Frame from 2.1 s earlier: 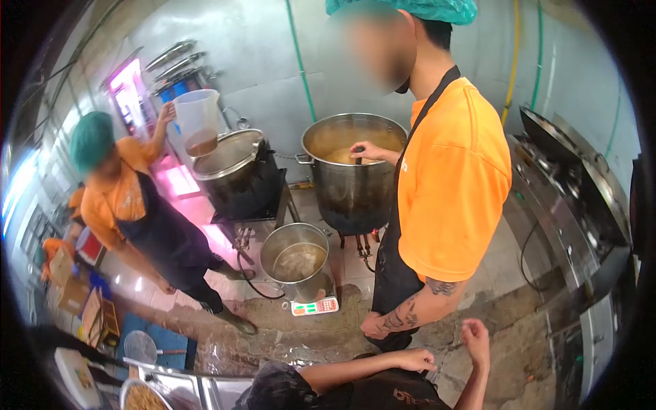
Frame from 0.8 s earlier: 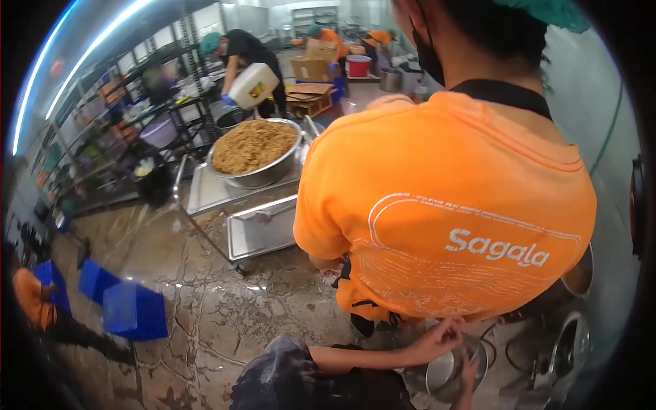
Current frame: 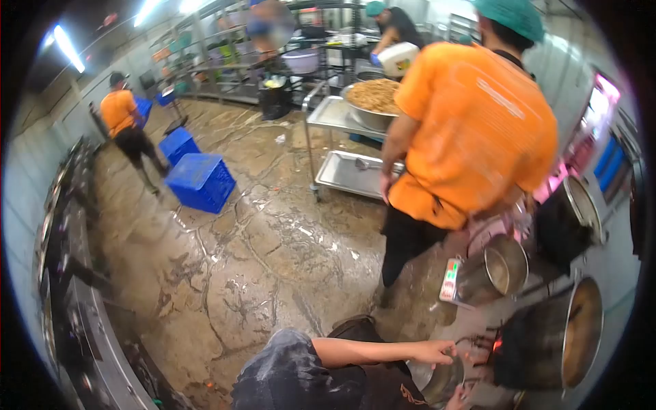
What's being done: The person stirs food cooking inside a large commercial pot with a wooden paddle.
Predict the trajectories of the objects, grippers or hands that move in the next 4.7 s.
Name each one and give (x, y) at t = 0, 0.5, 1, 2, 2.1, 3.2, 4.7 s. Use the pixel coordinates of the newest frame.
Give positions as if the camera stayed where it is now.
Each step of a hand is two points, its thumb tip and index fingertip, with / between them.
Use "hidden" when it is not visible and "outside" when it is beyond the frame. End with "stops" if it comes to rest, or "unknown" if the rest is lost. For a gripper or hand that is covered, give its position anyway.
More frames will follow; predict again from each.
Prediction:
metal wire whisk: hidden hidden outside hidden (577, 388) (572, 369) (597, 329)
left hand: (451, 364)/(455, 357) outside outside unknown
right hand: (465, 381)/(463, 386) outside unknown

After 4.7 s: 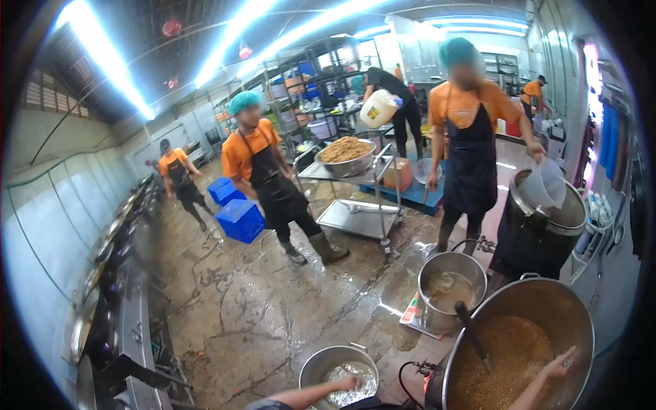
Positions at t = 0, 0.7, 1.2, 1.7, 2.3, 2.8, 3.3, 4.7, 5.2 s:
long wooden-handled metal paddle: (474, 335) (474, 335) (474, 335) (474, 335) (446, 388) (454, 384) (465, 352) (537, 391) (537, 391)
metal wire whisk: (565, 364) (530, 364) outside (526, 404) (495, 348) (492, 361) (541, 365) (499, 357) (482, 394)
left hand: (358, 385)/(363, 383) (378, 380)/(373, 373) (483, 331)/(486, 310) (474, 324)/(470, 307) (439, 385)/(439, 373) (464, 390)/(466, 377) (481, 359)/(474, 359) (456, 359)/(450, 350) (459, 356)/(455, 348)
right hand: (572, 351)/(571, 353) (529, 353)/(529, 358) (523, 387)/(518, 397) (559, 401)/(550, 403) (517, 333)/(508, 342) (512, 337)/(507, 347) (568, 349)/(560, 357) (498, 355)/(499, 357) (482, 369)/(483, 377)

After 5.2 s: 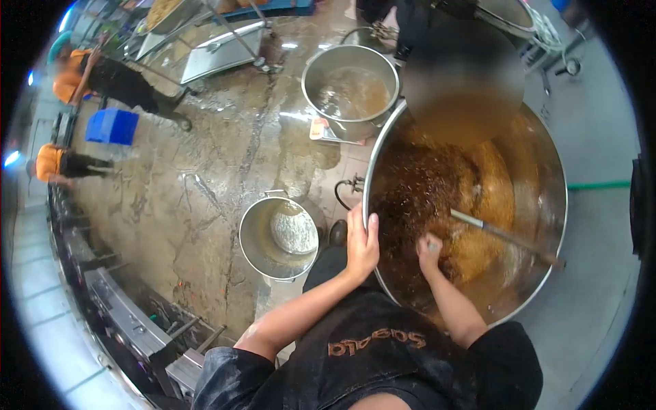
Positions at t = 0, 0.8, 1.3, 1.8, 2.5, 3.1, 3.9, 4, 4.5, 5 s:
metal wire whisk: (432, 246) (411, 213) (421, 226) (445, 215) (430, 229) (416, 223) (413, 223) (413, 222) (433, 191) (426, 222)
left hand: (374, 217)/(366, 202) (317, 252)/(319, 247) (329, 257)/(332, 252) (343, 236)/(348, 230) (355, 247)/(354, 243) (299, 274)/(301, 274) (291, 297)/(293, 297) (293, 296)/(296, 297) (290, 290)/(292, 292) (290, 283)/(292, 287)
right hand: (421, 209)/(426, 221) (406, 217)/(413, 225) (411, 221)/(417, 228) (448, 207)/(448, 213) (446, 201)/(444, 206) (431, 190)/(427, 197) (415, 225)/(418, 231) (413, 211)/(418, 219) (428, 199)/(426, 207) (421, 211)/(422, 215)

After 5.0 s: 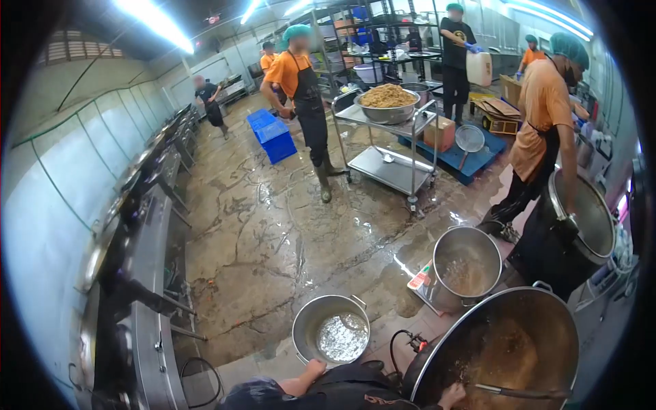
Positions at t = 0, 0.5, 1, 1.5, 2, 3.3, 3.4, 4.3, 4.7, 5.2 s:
metal wire whisk: (457, 383) (467, 367) (461, 379) (454, 380) (471, 355) outside outside (478, 339) (463, 364) (466, 363)
left hand: (324, 363)/(321, 367) (335, 361)/(331, 361) (335, 361)/(332, 361) (325, 360)/(321, 360) (333, 359)/(331, 362) (356, 301)/(356, 303) (351, 319)/(351, 320) (277, 174)/(264, 88) unknown
right hand: (460, 374)/(458, 377) (466, 365)/(465, 371) (459, 376)/(458, 381) (454, 374)/(452, 379) (471, 355)/(468, 364) outside outside (494, 329)/(492, 339) (463, 369)/(461, 375) unknown

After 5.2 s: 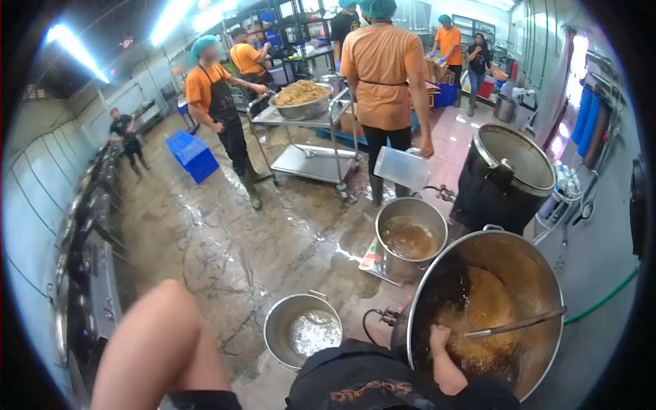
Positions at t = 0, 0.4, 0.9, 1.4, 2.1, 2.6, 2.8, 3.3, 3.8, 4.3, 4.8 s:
metal wire whisk: (446, 315) (448, 313) hidden hidden (456, 333) (411, 332) (392, 335) (424, 353) (420, 361) (411, 350) (419, 313)

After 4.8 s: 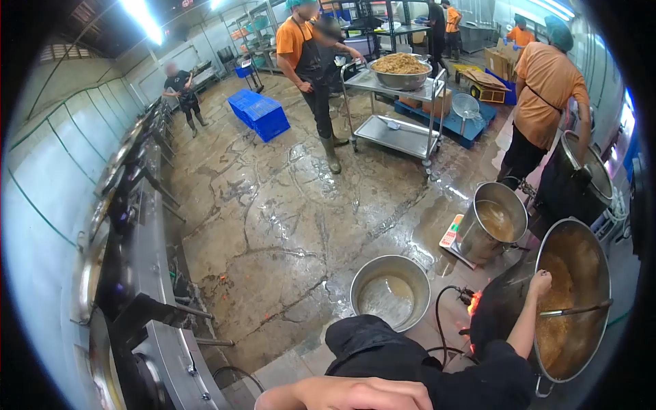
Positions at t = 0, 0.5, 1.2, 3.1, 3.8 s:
metal wire whisk: (542, 275) (565, 231) (380, 199) hidden (362, 162)
left hand: outside (308, 334)/(335, 323) (204, 196)/(217, 204) unknown
right hand: (542, 269)/(542, 275) (559, 220)/(560, 233) (370, 187)/(375, 198) unknown

